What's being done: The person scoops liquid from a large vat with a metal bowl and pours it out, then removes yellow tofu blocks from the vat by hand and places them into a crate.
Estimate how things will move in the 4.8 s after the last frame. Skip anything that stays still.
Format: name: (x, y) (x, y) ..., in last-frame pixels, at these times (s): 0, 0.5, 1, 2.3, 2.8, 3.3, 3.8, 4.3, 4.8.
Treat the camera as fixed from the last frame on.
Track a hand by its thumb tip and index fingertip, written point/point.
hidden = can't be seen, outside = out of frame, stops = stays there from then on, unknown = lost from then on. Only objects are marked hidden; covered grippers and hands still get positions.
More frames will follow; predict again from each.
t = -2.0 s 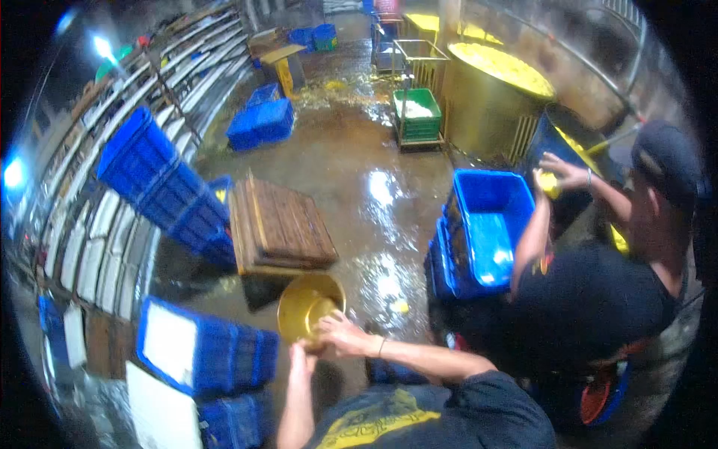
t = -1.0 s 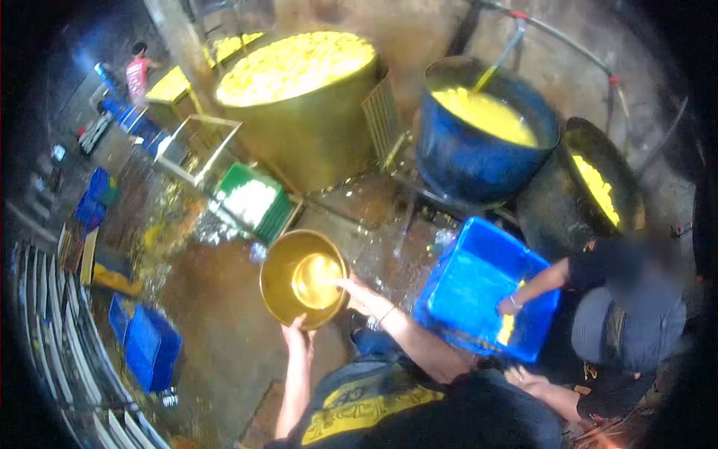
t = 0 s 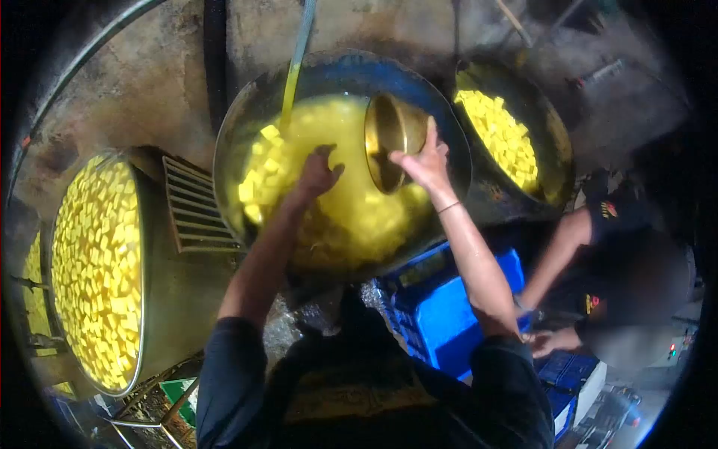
gold metal bowl: (395, 143) (361, 138) (355, 147) (387, 131) (373, 146) (366, 154) (265, 90) (285, 27) (372, 141)
left hand: (342, 161)/(333, 142) (331, 179)/(328, 166) (320, 172)/(316, 167) (353, 171)/(343, 150) (345, 182)/(335, 159) (338, 186)/(327, 172) (322, 213)/(290, 186) (332, 256)/(313, 255) (349, 171)/(343, 151)
right hand: (395, 154)/(437, 116) (373, 144)/(393, 119) (383, 147)/(384, 148) (386, 146)/(418, 110) (379, 150)/(399, 131) (386, 152)/(403, 138) (299, 71)/(311, 66) (283, 82)/(321, 3) (376, 147)/(403, 122)

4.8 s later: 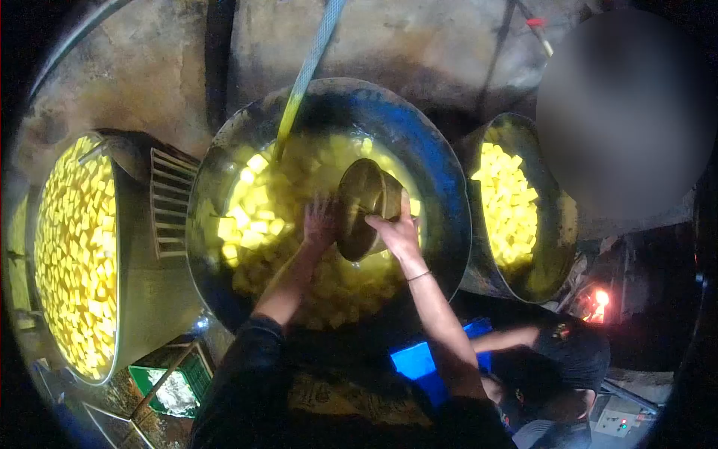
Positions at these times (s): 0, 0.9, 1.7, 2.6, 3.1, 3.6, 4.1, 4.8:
gold metal bowl: (368, 209) (361, 207) (101, 145) (364, 205) (358, 202) (356, 207) (268, 157) (272, 168)
left hand: (338, 223)/(335, 198) (330, 218)/(327, 208) (283, 369)/(271, 361) (338, 221)/(333, 194) (330, 219)/(328, 200) (325, 216)/(320, 202) (291, 324)/(275, 314) (299, 332)/(295, 326)
right hand: (371, 221)/(408, 191) (384, 215)/(402, 199) (100, 180)/(128, 89) (366, 221)/(404, 186) (373, 214)/(391, 188) (383, 214)/(390, 200) (315, 165)/(315, 150) (289, 208)/(335, 141)

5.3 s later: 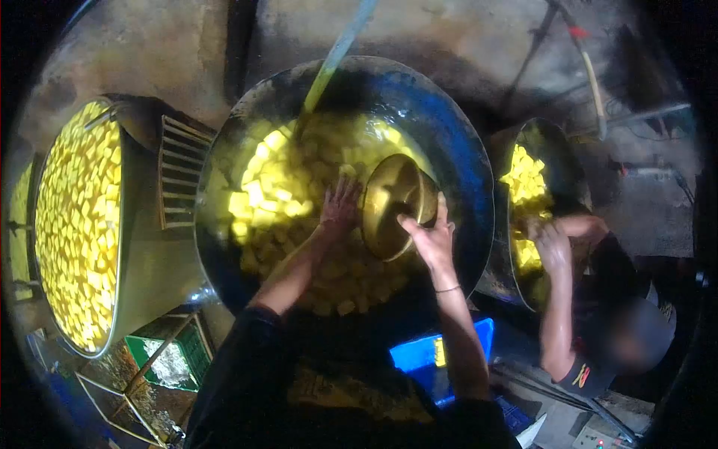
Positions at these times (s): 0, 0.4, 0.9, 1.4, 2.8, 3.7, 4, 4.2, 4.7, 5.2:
gold metal bowl: (398, 207) (397, 199) (393, 202) (374, 170) outside (533, 424) (558, 388) (556, 365) (614, 297) hidden
left hand: (360, 210)/(360, 184) (360, 208)/(364, 183) (356, 213)/(354, 189) (325, 209)/(322, 191) (302, 384)/(294, 375) (424, 406)/(423, 394) (471, 402)/(468, 392) (463, 402)/(456, 396) (474, 419)/(466, 418) outside
right hand: (403, 220)/(445, 195) (408, 214)/(431, 191) (408, 216)/(433, 195) (420, 195)/(416, 183) outside (526, 435)/(527, 429) (548, 398)/(552, 394) (554, 374)/(554, 367) (616, 310)/(609, 296) (483, 407)/(481, 397)

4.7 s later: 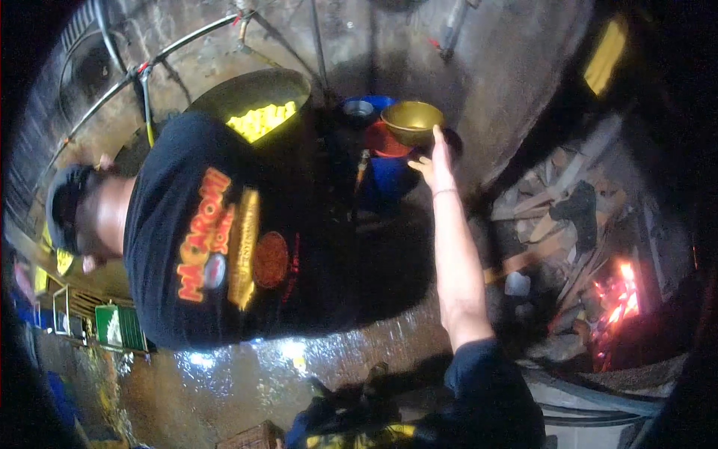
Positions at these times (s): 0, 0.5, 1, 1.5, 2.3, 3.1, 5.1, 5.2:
left hand: (289, 420)/(285, 418) outside (91, 409)/(94, 404) (86, 265)/(85, 254) (113, 204)/(117, 200) (124, 189)/(128, 190) (165, 161)/(167, 159) (167, 163)/(167, 159)
right hand: (436, 131)/(437, 140) (276, 387)/(279, 373) (212, 386)/(218, 381) (117, 267)/(120, 259) (110, 201)/(111, 193) (113, 207)/(117, 200) (149, 160)/(156, 155) (149, 156)/(156, 150)

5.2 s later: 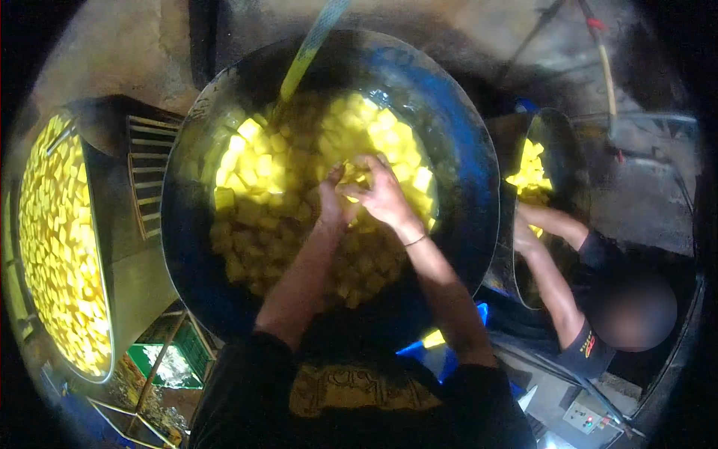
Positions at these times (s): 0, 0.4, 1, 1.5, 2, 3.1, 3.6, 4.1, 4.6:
handful of yellow tofu blocks: (350, 183) (288, 165) (416, 214) (480, 373) hidden hidden hidden hidden hidden
handful of yellow tofu blocks: hidden hidden hidden hidden hidden hidden (366, 175) (346, 174) (327, 188)
left hand: (348, 171)/(349, 161) (273, 150)/(289, 136) (384, 168)/(404, 166) (506, 333)/(512, 302) (473, 307)/(491, 270) (376, 196)/(374, 184) (370, 185)/(367, 164) (333, 160)/(345, 154) (304, 173)/(326, 163)
right hand: (343, 185)/(355, 159) (327, 151)/(332, 132) (398, 233)/(420, 188) (472, 374)/(468, 353) (363, 328)/(365, 327) (396, 182)/(395, 177) (370, 153)/(370, 141) (345, 179)/(351, 157) (327, 146)/(327, 129)

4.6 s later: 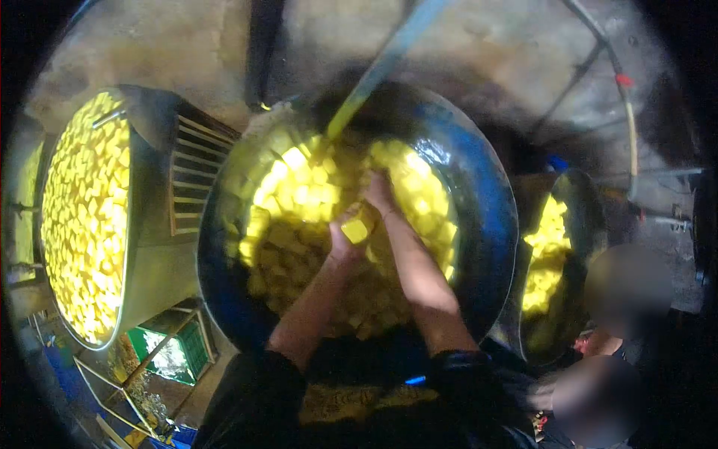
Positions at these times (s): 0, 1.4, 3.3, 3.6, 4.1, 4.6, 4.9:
handful of yellow tofu blocks: (357, 226) (383, 384) hidden hidden hidden hidden hidden
handful of yellow tofu blocks: hidden hidden hidden (361, 212) (375, 219) (357, 239) (363, 236)
left hand: (339, 208)/(360, 202) (461, 377)/(480, 355) (358, 225)/(368, 212) (355, 214)/(357, 200) (357, 202)/(374, 200) (345, 222)/(360, 223) (351, 215)/(373, 218)
right hand: (362, 186)/(365, 170) (386, 386)/(388, 381) (369, 191)/(374, 185) (378, 208)/(379, 196) (372, 221)/(382, 201) (322, 204)/(330, 188) (394, 208)/(389, 194)

